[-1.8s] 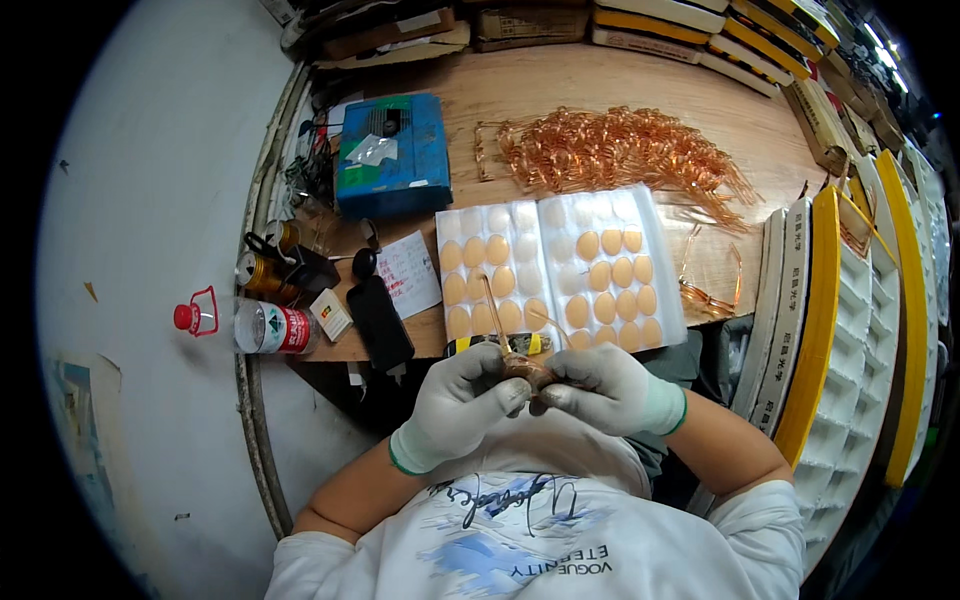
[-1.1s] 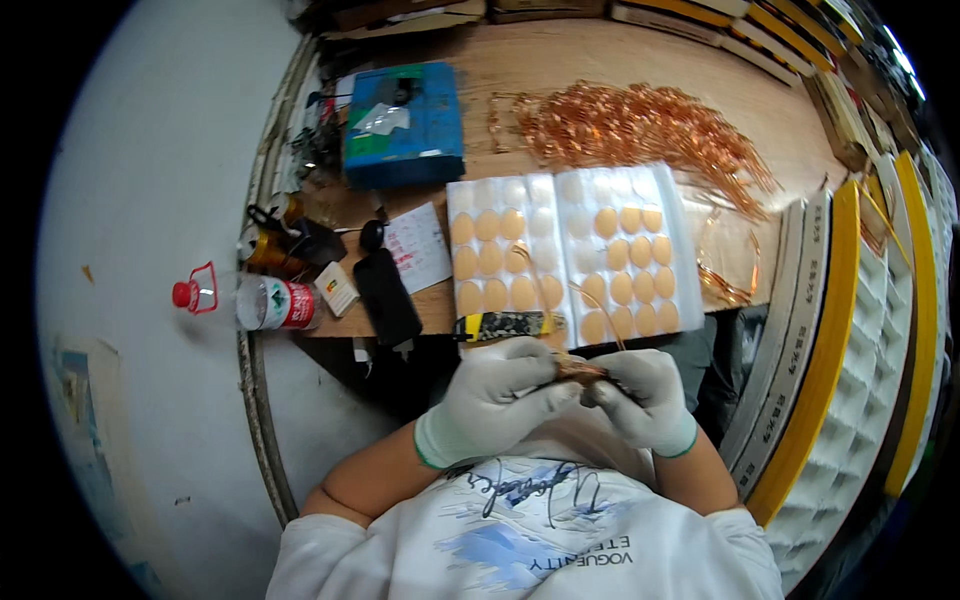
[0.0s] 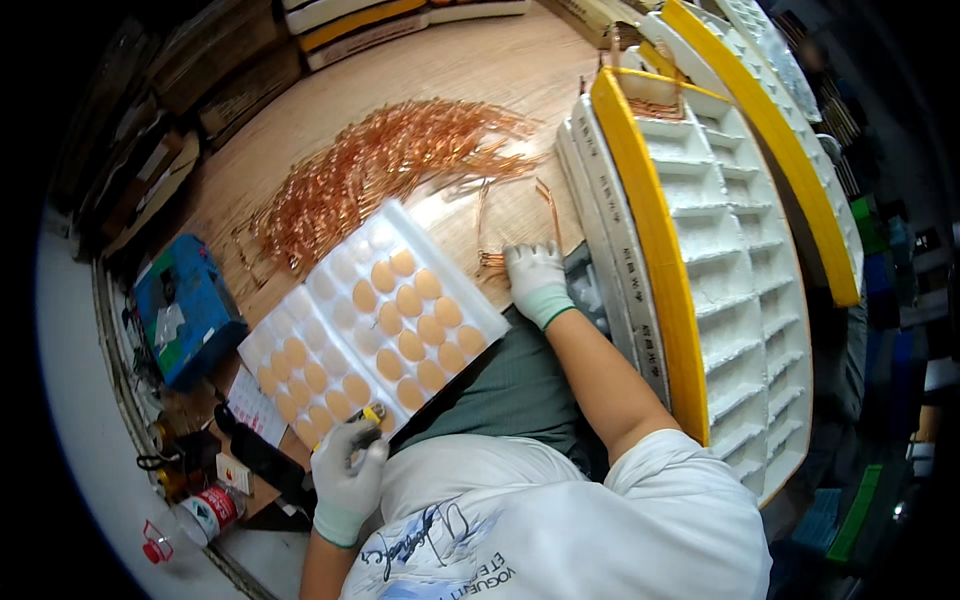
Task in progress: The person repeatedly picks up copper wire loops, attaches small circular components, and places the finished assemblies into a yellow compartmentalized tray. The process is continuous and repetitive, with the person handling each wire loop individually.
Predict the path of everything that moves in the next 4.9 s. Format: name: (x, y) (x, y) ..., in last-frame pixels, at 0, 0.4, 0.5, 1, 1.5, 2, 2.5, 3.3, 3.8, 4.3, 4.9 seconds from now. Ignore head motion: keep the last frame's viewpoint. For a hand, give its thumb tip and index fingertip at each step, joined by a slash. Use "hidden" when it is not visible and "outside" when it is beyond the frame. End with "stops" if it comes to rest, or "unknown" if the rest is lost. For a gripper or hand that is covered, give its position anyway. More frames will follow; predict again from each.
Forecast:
small bunch of copper eyeglass frames: (513, 252) (548, 83) (615, 42) (708, 115) (695, 115) (703, 118) (704, 119) (702, 125) (696, 124) (728, 105) (496, 287)
left hand: (375, 444)/(371, 429) (390, 433)/(388, 419) (395, 427)/(393, 412) (424, 404)/(422, 392) (450, 393)/(444, 383) (442, 396)/(436, 385) (438, 397)/(436, 385) (460, 383)/(454, 376) (461, 381)/(455, 373) (463, 386)/(459, 377) (507, 260)/(503, 225)
right hand: (518, 270)/(511, 252) (577, 111)/(553, 81) (633, 72)/(614, 44) (722, 136)/(709, 115) (704, 131)/(694, 110) (722, 135)/(718, 112) (728, 143)/(723, 132) (724, 109)/(733, 111) (717, 102)/(723, 101) (771, 86)/(776, 88) (524, 188)/(516, 172)

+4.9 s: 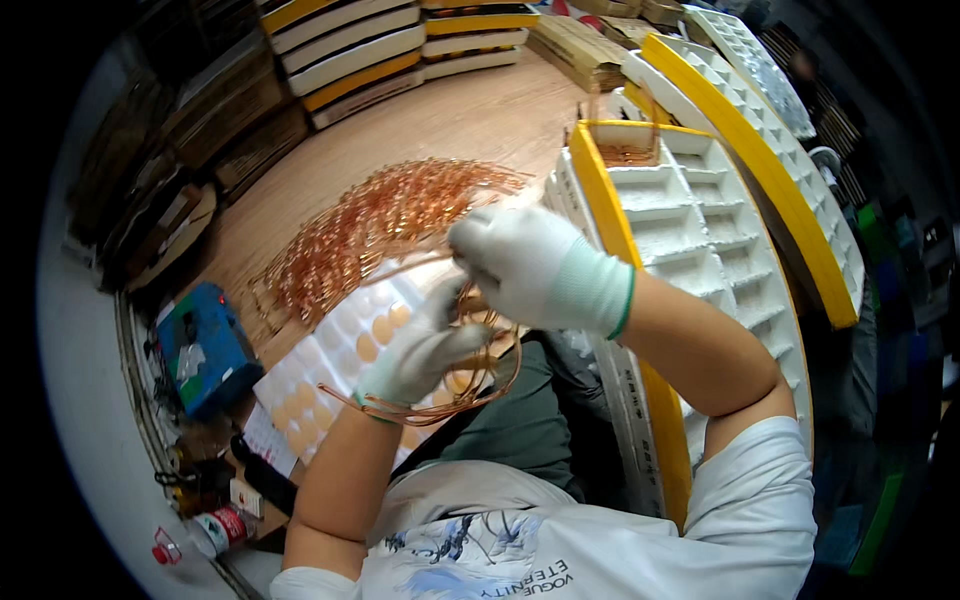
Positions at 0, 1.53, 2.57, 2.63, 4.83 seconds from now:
small bunch of copper eyeglass frames: (458, 352) (454, 415) (332, 425) (333, 427) (679, 153)
left hand: (474, 325)/(476, 289) (485, 392)/(494, 382) (326, 380)/(325, 364) (324, 380)/(325, 360) (398, 431)/(392, 418)
right hand: (481, 262)/(474, 248) (423, 355)/(428, 336) (371, 436)/(369, 398) (373, 440)/(370, 405) (704, 155)/(706, 168)

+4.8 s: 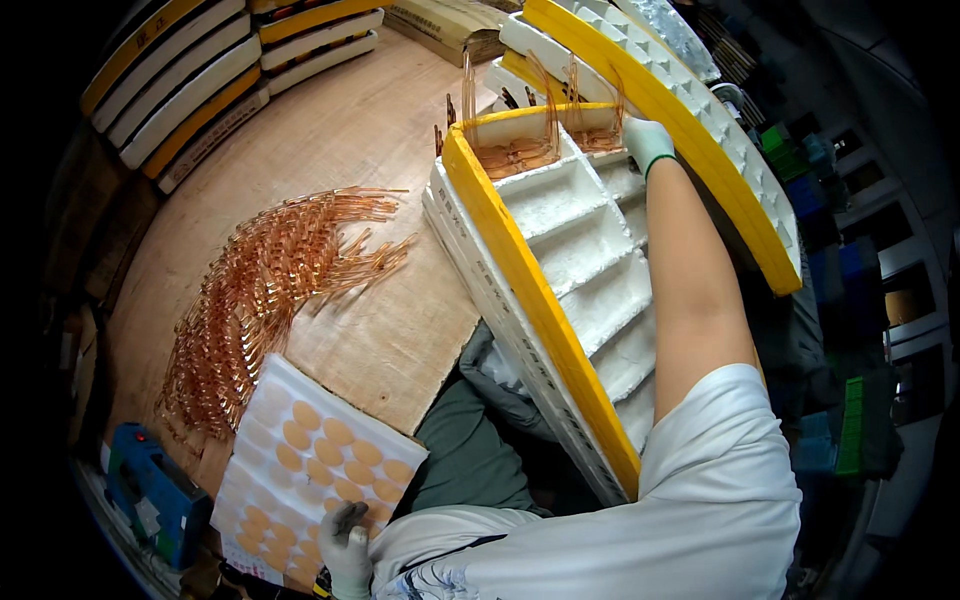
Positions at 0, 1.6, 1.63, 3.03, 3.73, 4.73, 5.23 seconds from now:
small bunch of copper eyeglass frames: (598, 136) (616, 146) (616, 146) (616, 228) (606, 240) (589, 239) (602, 238)
yellow-edged foam compartment tray: (630, 277) (644, 311) (647, 312) (649, 381) (634, 372) stops
left hand: (357, 526)/(344, 504) (377, 529)/(368, 507) (379, 529)/(370, 507) (588, 317)/(581, 236) (572, 279)/(570, 177) (500, 384)/(483, 275) (495, 452)/(442, 388)
right hand: (628, 134)/(629, 147) (618, 234)/(621, 202) (622, 239)/(624, 206) (609, 260)/(598, 244) (622, 267)/(614, 253) (614, 269)/(579, 227) (670, 318)/(664, 291)

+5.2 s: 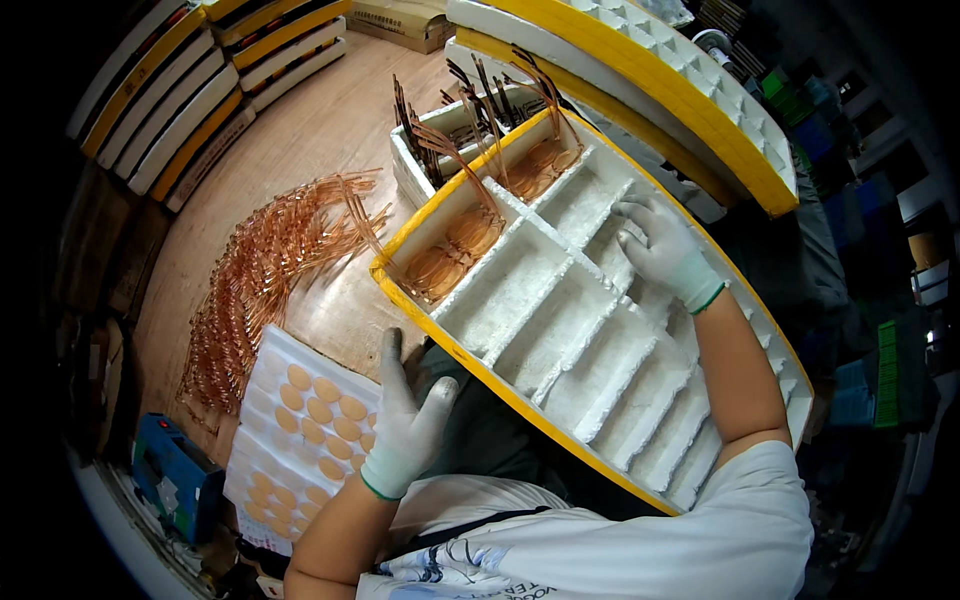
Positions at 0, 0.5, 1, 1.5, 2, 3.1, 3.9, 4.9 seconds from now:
small bunch of copper eyeglass frames: (537, 168) (535, 164) (545, 93) stops
yellow-edged foam compartment tray: (607, 307) (611, 306) (611, 306) (606, 293) (610, 256) (613, 327) stops
left hand: (443, 385)/(394, 330) (538, 212)/(520, 126) (512, 206)/(487, 116) (363, 465)/(305, 395) (364, 550)/(344, 519) outside/(353, 579) (179, 436)/(184, 431) outside/(326, 590)
right hand: (627, 235)/(616, 210) (541, 222)/(547, 179) (556, 222)/(564, 170) (598, 266)/(602, 252) (577, 169)/(588, 163) (349, 268)/(359, 240) (346, 353)/(345, 309) (289, 448)/(280, 440)

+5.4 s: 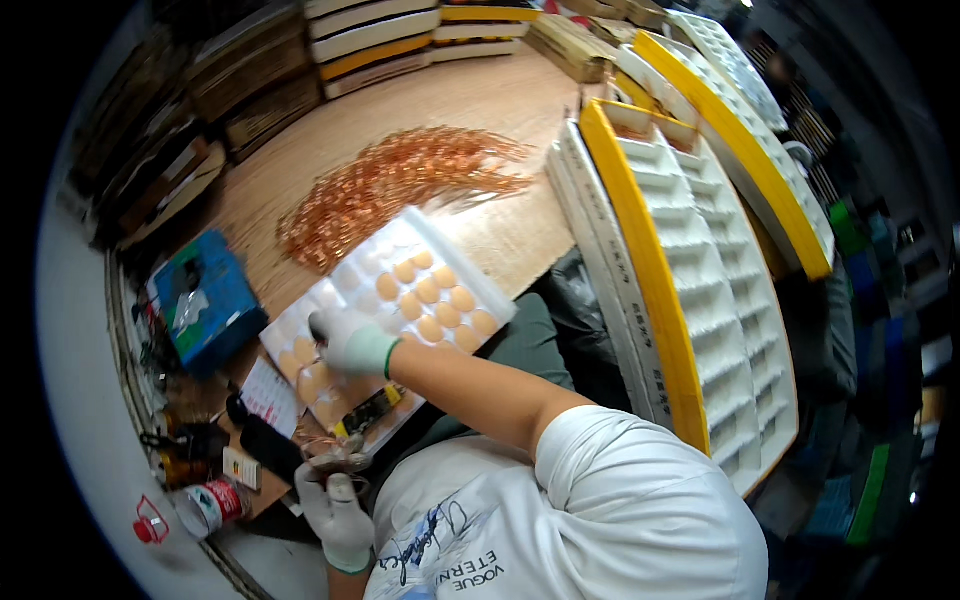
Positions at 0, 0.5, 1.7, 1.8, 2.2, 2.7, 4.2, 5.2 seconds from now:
copper eyeglass frame: (336, 454) (394, 391) (396, 417) (391, 423) (388, 399) (470, 281) (414, 398) (514, 248)
left hand: (335, 476)/(332, 456) (384, 415)/(389, 406) (398, 439)/(399, 433) (395, 447)/(390, 439) (392, 421)/(386, 424) (385, 294)/(369, 285) (417, 418)/(411, 407) (319, 243)/(298, 259)
right hand: (325, 343)/(323, 333) (412, 409)/(399, 385) (421, 419)/(418, 411) (416, 429)/(410, 417) (405, 408)/(400, 402) (486, 309)/(487, 307) (444, 407)/(432, 399) (506, 263)/(508, 247)

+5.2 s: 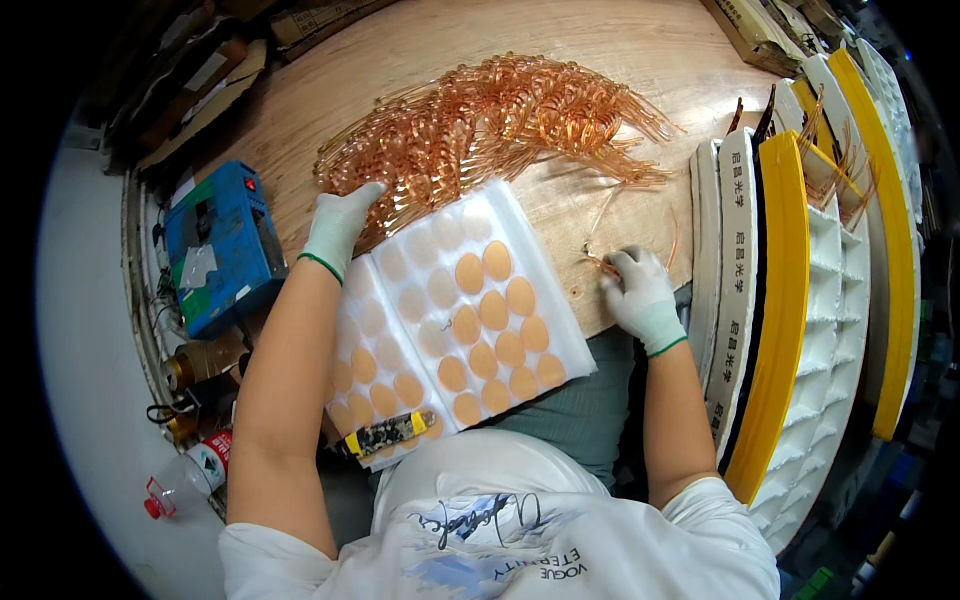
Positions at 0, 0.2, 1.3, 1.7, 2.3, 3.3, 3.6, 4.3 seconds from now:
copper eyeglass frame: hidden hidden (254, 312) (329, 492) (401, 516) (445, 522) (427, 490) (540, 371)
large pile of copper eyeglass frames: (480, 127) (486, 132) (460, 130) stops
left hand: (371, 185)/(346, 194) (368, 191)/(338, 184) (266, 329)/(276, 320) (332, 506)/(327, 484) (397, 533)/(395, 508) (434, 533)/(427, 524) (426, 511)/(415, 505) (461, 269)/(446, 256)
right hand: (605, 279)/(614, 257) (598, 173)/(644, 146) (339, 347)/(338, 321) (342, 372)/(346, 361) (415, 531)/(414, 508) (445, 540)/(458, 514) (441, 500)/(447, 479) (556, 423)/(567, 372)

